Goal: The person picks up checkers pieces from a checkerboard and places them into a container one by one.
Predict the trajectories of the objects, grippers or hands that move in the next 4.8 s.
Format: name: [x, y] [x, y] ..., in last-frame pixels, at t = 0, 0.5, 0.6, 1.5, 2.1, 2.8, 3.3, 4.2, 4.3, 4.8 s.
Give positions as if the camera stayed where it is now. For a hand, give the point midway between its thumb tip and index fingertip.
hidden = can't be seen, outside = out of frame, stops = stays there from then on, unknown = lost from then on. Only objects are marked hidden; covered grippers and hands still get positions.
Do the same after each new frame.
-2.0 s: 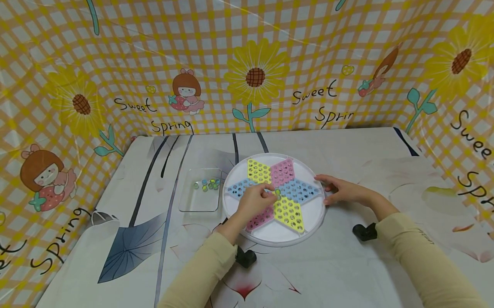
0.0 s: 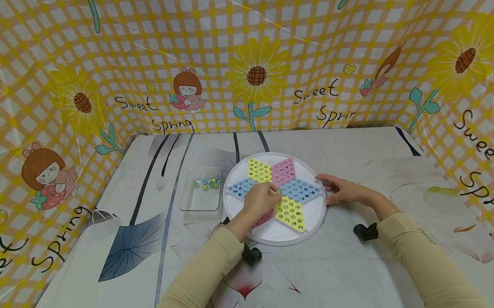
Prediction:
clear bluish glass marble: [279, 193] [275, 189] [272, 188] [247, 179] [231, 174] [215, 176] [206, 179] [214, 203] stops
left hand: [291, 193] [287, 189] [286, 187] [264, 177] [249, 173] [230, 172] [220, 176] [217, 176] [217, 176] [224, 174]

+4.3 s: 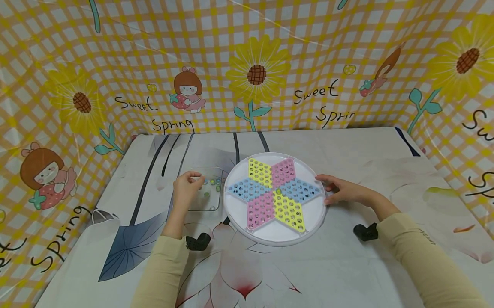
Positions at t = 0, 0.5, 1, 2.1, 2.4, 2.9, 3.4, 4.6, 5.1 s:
left hand: [217, 176] [223, 174] [235, 172] [274, 178] [282, 182] [290, 188] [292, 190] [290, 189] [289, 183]

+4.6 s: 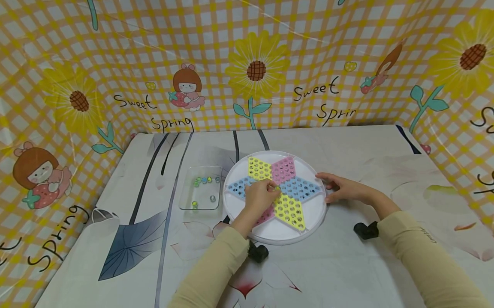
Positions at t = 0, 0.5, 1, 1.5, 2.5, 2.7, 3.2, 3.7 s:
yellow-green glass marble: [277, 188] [276, 183] [272, 177] [260, 171] [209, 159] [202, 163] [193, 175] [205, 189]
left hand: [291, 188] [289, 182] [285, 176] [273, 170] [224, 158] [217, 162] [209, 175] [206, 174]

